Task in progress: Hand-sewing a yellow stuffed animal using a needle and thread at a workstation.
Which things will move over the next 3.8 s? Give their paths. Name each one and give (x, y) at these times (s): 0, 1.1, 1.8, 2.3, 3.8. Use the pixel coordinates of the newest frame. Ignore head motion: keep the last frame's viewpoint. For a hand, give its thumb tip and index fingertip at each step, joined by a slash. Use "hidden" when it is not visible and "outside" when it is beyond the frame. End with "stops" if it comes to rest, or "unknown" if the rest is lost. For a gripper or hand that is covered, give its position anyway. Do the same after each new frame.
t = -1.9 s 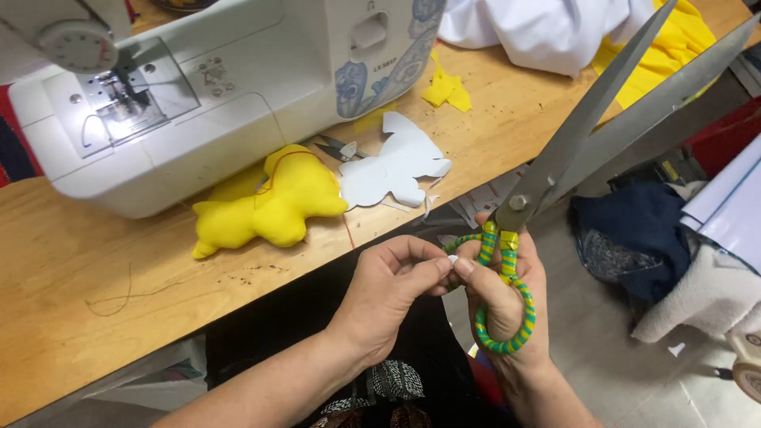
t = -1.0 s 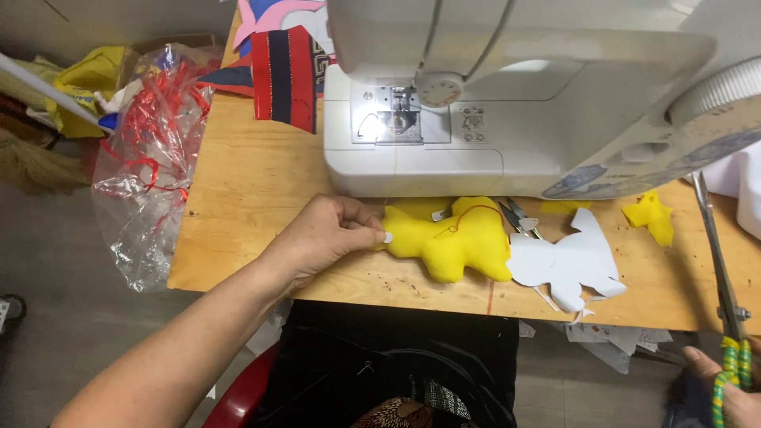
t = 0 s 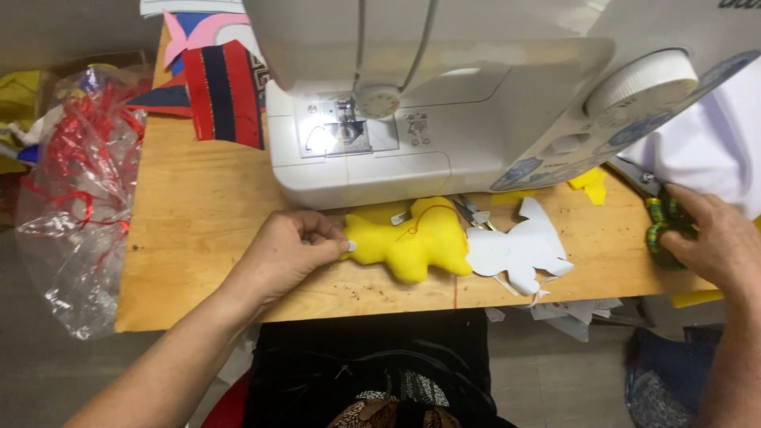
yellow stuffed animal: (411, 241) (411, 241) (411, 241) (411, 241) (437, 233)
small white circle cutout: (351, 246) (348, 255) (354, 267) (356, 261) (382, 237)
small white circle cutout: (351, 246) (350, 256) (357, 267) (350, 272) (283, 257)
left hand: (351, 246)/(343, 246) (343, 262)/(338, 266) (340, 267)/(337, 271) (336, 270)/(330, 271) (369, 245)/(359, 246)
right hand: (665, 236)/(670, 186) (350, 260)/(361, 246) (363, 268)/(382, 237) (363, 261)/(382, 236) (390, 239)/(396, 215)

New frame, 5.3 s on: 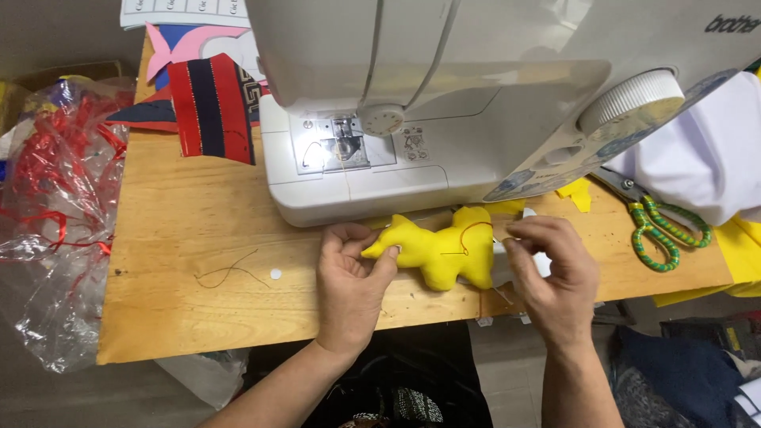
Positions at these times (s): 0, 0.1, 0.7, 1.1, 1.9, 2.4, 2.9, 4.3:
yellow stuffed animal: (435, 252) (438, 252) (436, 255) (456, 272) (453, 301) (452, 327) (447, 327) (444, 323)
small white circle cutout: (397, 248) (399, 249) (397, 252) (413, 264) (423, 286) (437, 292) (437, 296) (435, 299)
sewing needle with red thread: (452, 253) (452, 253) hidden hidden hidden (441, 318) (432, 324) (430, 324)
left hand: (396, 250)/(370, 232) (395, 251)/(370, 234) (394, 252)/(368, 238) (411, 265)/(387, 253) (419, 287)/(398, 273) (428, 292)/(431, 285) (433, 297)/(429, 296) (430, 299)/(427, 299)
right hand: (509, 242)/(510, 229) (499, 249)/(497, 235) (591, 259)/(587, 248) (487, 320)/(484, 308) (467, 309)/(459, 299) (456, 318)/(443, 316) (451, 323)/(437, 319) (451, 321)/(436, 317)

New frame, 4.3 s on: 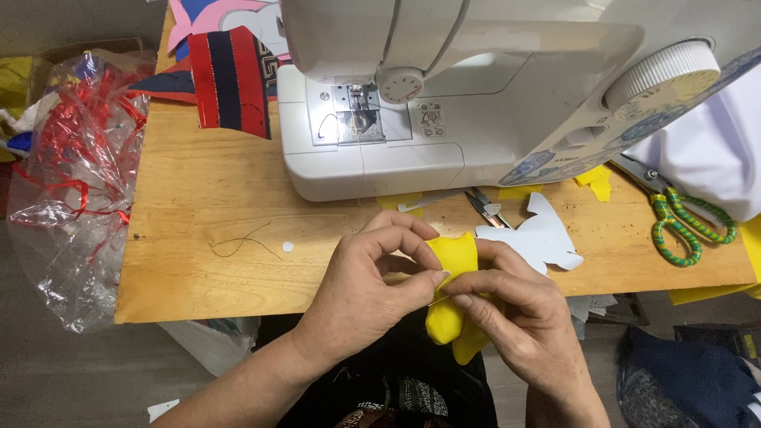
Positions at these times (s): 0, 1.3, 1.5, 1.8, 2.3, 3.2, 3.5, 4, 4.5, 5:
yellow stuffed animal: (453, 300) (439, 284) (441, 286) (443, 298) (443, 310) (409, 341) (405, 358) (403, 355) (405, 346) (433, 312)
small white circle cutout: (445, 275) (437, 245) (436, 247) (436, 252) (437, 261) (387, 297) (379, 312) (382, 308) (385, 304) (423, 265)
small white circle cutout: (288, 246) (288, 246) (288, 246) (288, 246) (288, 246) (371, 291) (401, 306) (402, 305) (405, 297) (444, 262)
sewing needle with red thread: (439, 300) (429, 281) (431, 283) (437, 292) (436, 298) (398, 332) (391, 345) (389, 344) (391, 339) (423, 301)
left hand: (440, 274)/(436, 274) (435, 247)/(426, 247) (433, 251)/(410, 236) (435, 265)/(443, 260) (400, 258)/(400, 241) (344, 266)/(340, 264) (408, 297)/(400, 296) (404, 294)/(397, 298) (397, 272)/(398, 265) (364, 253)/(360, 239)
right hand: (460, 297)/(445, 293) (450, 281)/(438, 273) (451, 283)/(439, 275) (460, 291)/(444, 286) (458, 295)/(445, 292) (414, 323)/(400, 325) (407, 336)/(394, 341) (404, 337)/(393, 340) (409, 333)/(398, 334) (445, 303)/(431, 295)

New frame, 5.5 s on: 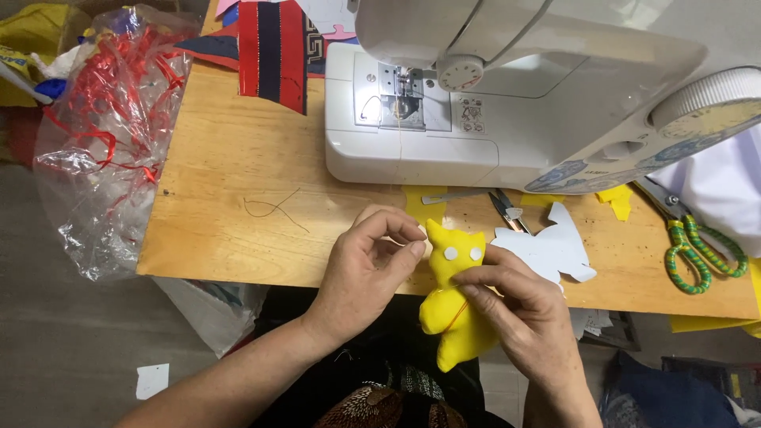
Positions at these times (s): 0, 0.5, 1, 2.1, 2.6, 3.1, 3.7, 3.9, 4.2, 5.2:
yellow stuffed animal: (454, 298) (452, 296) (452, 293) (452, 285) (449, 289) (445, 295) (446, 290) stops
small white circle cutout: (451, 253) (448, 252) (447, 250) (456, 246) (453, 249) (447, 248) (441, 247) (438, 244) (436, 245) (454, 246)
sewing needle with red thread: (445, 288) (441, 287) (441, 284) (446, 279) (443, 282) (440, 285) (435, 279) stops
left hand: (420, 244)/(421, 241) (428, 252)/(428, 246) (439, 249)/(434, 247) (439, 259)/(430, 237) (434, 250)/(433, 242) (462, 249)/(457, 239) (389, 234)/(387, 236) (372, 229)/(372, 221) (437, 249)/(434, 243) (423, 227)/(422, 224)
right hand: (467, 292)/(454, 282) (462, 291)/(451, 281) (461, 286)/(450, 278) (468, 283)/(456, 273) (464, 287)/(454, 279) (457, 286)/(445, 283) (459, 282)/(446, 275) stops

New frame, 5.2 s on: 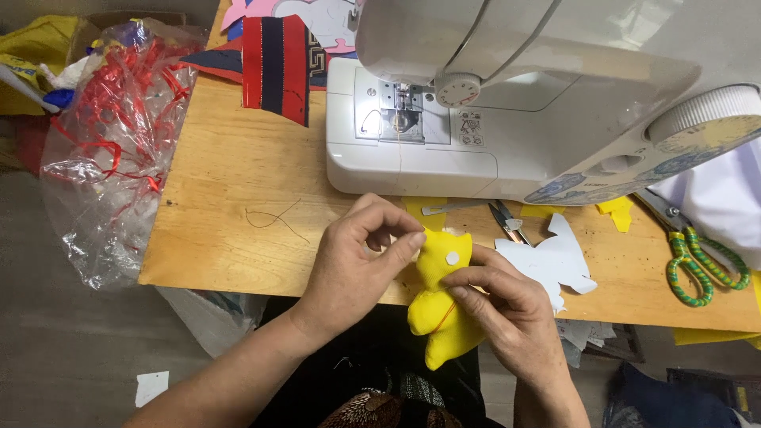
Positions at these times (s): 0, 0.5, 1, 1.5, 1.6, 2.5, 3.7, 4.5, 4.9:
small white circle cutout: (452, 258) (447, 255) (442, 252) (442, 256) (443, 257) hidden (445, 247) (435, 249) (443, 251)
left hand: (421, 239)/(420, 237) (447, 263)/(441, 265) (441, 253)/(437, 250) (441, 254)/(438, 255) (441, 254)/(438, 255) (444, 251)/(445, 247) (440, 252)/(447, 243) (434, 251)/(429, 248) (439, 256)/(443, 251)

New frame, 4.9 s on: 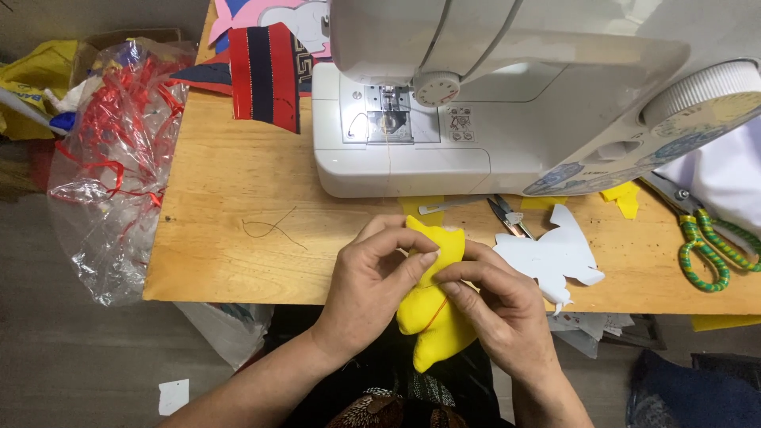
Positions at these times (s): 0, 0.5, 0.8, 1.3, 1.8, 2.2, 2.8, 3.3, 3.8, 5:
yellow stuffed animal: (432, 296) (436, 300) (437, 305) (452, 319) (462, 331) (467, 330) (471, 331) (474, 333) stops
small white circle cutout: (435, 252) (438, 260) (439, 266) (451, 275) (459, 283) (463, 284) (467, 286) (470, 289) (474, 292) (478, 294)
sewing needle with red thread: (426, 284) (433, 294) (434, 300) (464, 286) (472, 287) (476, 288) (479, 290) (480, 295) (483, 297) (489, 294)
left hand: (432, 257)/(435, 251) (436, 265)/(428, 254) (434, 267)/(410, 224) (445, 276)/(430, 211) (451, 284)/(461, 279) (456, 284)/(468, 276) (459, 285)/(470, 278) (463, 290)/(473, 281) (466, 292)/(478, 282) (469, 292)/(483, 284)
right hand: (446, 288)/(436, 279) (455, 292)/(441, 290) (457, 300)/(443, 295) (493, 295)/(485, 282) (503, 301)/(486, 287) (509, 301)/(490, 289) (509, 304)/(492, 287) (511, 306)/(494, 292) (510, 307)/(496, 294) (526, 307)/(505, 290)

